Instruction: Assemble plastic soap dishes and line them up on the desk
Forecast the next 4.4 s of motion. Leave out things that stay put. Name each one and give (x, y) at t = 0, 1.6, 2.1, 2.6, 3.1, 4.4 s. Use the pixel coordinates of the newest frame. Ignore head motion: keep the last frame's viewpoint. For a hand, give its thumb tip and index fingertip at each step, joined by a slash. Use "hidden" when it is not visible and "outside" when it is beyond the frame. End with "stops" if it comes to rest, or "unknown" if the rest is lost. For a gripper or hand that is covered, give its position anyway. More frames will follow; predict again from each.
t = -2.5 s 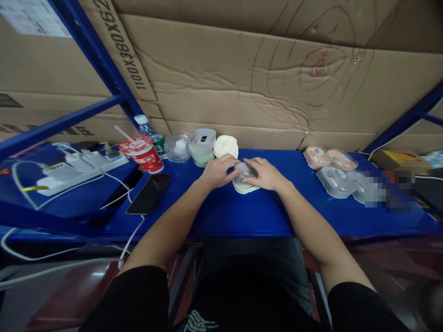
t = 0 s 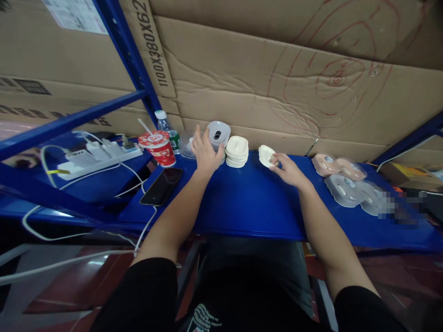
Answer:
cream soap dish tray: (267, 157) (237, 144) stops
clear plastic lid with sticker: (325, 162) hidden (305, 162) (282, 164) (271, 169) (194, 123)
pink slotted soap dish shell: (325, 166) hidden (302, 165) (280, 167) (270, 172) (270, 172)
left hand: (223, 145)/(209, 128) (233, 150)/(217, 131) (233, 151)/(216, 131) (236, 155)/(226, 134) (239, 156)/(232, 139) (201, 131)/(191, 128)

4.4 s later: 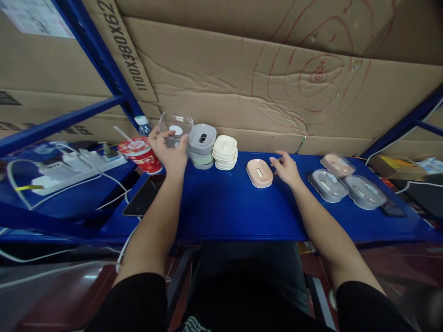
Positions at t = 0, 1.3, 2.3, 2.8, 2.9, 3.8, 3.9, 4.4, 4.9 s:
clear plastic lid with sticker: (176, 128) (176, 146) stops
pink slotted soap dish shell: (260, 172) (258, 165) (255, 153) (264, 146) (254, 151) (200, 114) (198, 119) (213, 133) (236, 147)
cream soap dish tray: hidden hidden (245, 163) (256, 175) (248, 184) (246, 181) stops
left hand: (185, 136)/(174, 133) (235, 167)/(235, 165) (250, 178)/(246, 183) (252, 196)/(250, 190) (253, 185)/(249, 176) (198, 144)/(198, 142) (195, 143)/(195, 141) (209, 146)/(197, 132) (219, 154)/(211, 138)
right hand: (270, 158)/(273, 153) (257, 176)/(260, 157) (260, 167)/(261, 152) (272, 159)/(265, 154) (254, 172)/(254, 156) (249, 198)/(244, 180) (250, 199)/(245, 179) (250, 199)/(244, 177) (249, 192)/(247, 172)

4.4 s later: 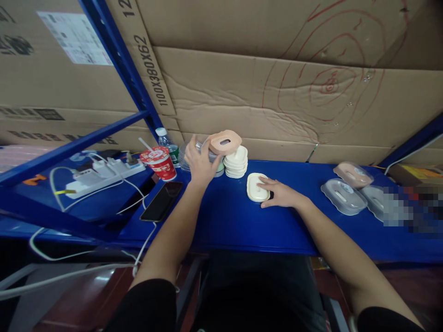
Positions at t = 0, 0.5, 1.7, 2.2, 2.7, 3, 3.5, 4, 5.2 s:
pink slotted soap dish shell: (225, 142) (247, 156) (282, 166) (281, 165) (280, 179) (282, 176) (246, 140) (213, 143) (213, 142)
cream soap dish tray: (258, 187) (258, 186) (267, 190) (262, 168) (255, 166) (259, 169) stops
left hand: (221, 155)/(211, 142) (230, 162)/(223, 147) (263, 204)/(260, 203) (258, 188)/(261, 176) (256, 191)/(257, 176) (268, 202)/(269, 181) (240, 164)/(237, 154) (214, 155)/(211, 142) (218, 156)/(205, 143)
right hand: (261, 207)/(255, 185) (260, 200)/(257, 180) (290, 166)/(291, 163) (287, 164)/(285, 165) (276, 163)/(268, 168) (278, 167)/(278, 169) (273, 168)/(274, 165) (265, 177)/(265, 171) (263, 180)/(262, 179)

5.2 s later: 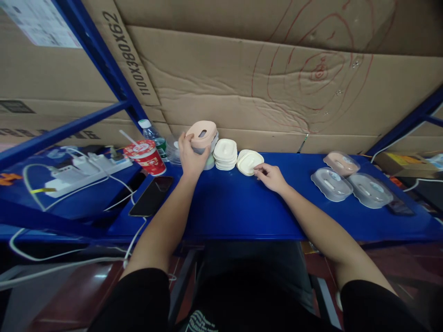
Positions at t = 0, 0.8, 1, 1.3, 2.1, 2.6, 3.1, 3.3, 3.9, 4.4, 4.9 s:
clear plastic lid with sticker: (332, 183) (332, 183) (332, 183) (332, 183) (272, 179) (254, 190) (253, 165) (250, 166) (171, 123) (177, 147) (179, 147)
gray slotted soap dish shell: (332, 185) (332, 185) (332, 185) (332, 185) (272, 184) (255, 194) (247, 194) stops
left hand: (208, 149)/(194, 135) (213, 151)/(194, 132) (213, 152)/(194, 132) (214, 150)/(196, 132) (220, 153)/(206, 134) (225, 155)/(213, 137) (245, 176)/(241, 155) (249, 182)/(248, 160) (167, 138)/(158, 134) (176, 139)/(164, 136) (189, 140)/(180, 134)
right hand: (254, 171)/(253, 171) (254, 172)/(252, 172) (260, 168)/(259, 164) (294, 160)/(305, 154) (270, 182)/(267, 166) (264, 205)/(250, 174) (257, 181)/(257, 158) (258, 182)/(256, 160) (258, 174)/(256, 160) (254, 193)/(249, 169) (258, 212)/(243, 179)

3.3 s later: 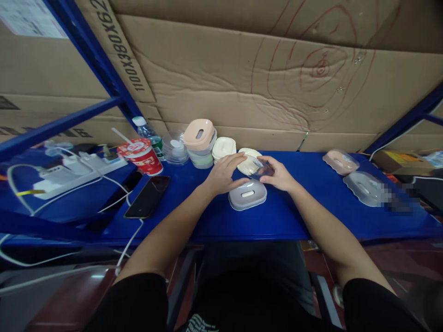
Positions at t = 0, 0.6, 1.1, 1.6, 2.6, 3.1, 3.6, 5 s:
clear plastic lid with sticker: (251, 166) (167, 120) (174, 145) stops
gray slotted soap dish shell: (248, 195) (248, 195) (248, 194) (247, 197) (251, 164) (265, 150) (265, 149) (239, 148)
cream soap dish tray: hidden hidden hidden hidden (244, 176) (247, 177) (256, 183) (251, 190)
left hand: (249, 181)/(247, 159) (163, 136)/(154, 132) (173, 137)/(160, 134) (186, 138)/(177, 132) (247, 183)/(233, 145) (246, 185)/(243, 162) (250, 191)/(239, 186) (225, 166)/(223, 149)
right hand: (258, 181)/(255, 158) (258, 173)/(255, 159) (254, 193)/(248, 168) (258, 211)/(243, 178) (258, 179)/(255, 154) (280, 149)/(263, 154) (284, 148)/(264, 154) (278, 154)/(263, 156)

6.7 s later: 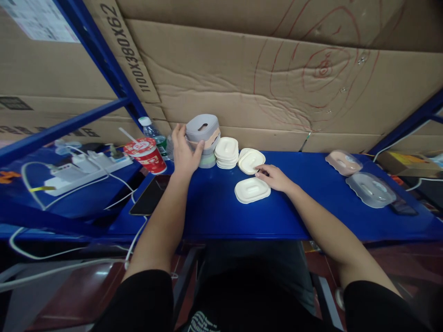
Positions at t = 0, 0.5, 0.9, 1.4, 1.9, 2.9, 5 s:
cream soap dish tray: (253, 190) (253, 190) (253, 190) (254, 191) (260, 156) (265, 149) (250, 153)
pink soap dish with clear lid: (343, 162) (343, 162) (343, 162) (343, 162) (343, 162) (343, 162) (296, 163)
left hand: (205, 143)/(186, 125) (207, 143)/(188, 126) (203, 141)/(183, 126) (208, 142)/(189, 125) (250, 176)/(250, 165) (253, 188)/(254, 178) (249, 187)/(249, 177)
right hand: (255, 175)/(253, 171) (254, 176)/(254, 161) (257, 176)/(255, 162) (261, 181)/(261, 182) (269, 165)/(268, 167) (264, 160)/(265, 158) (295, 161)/(298, 154)

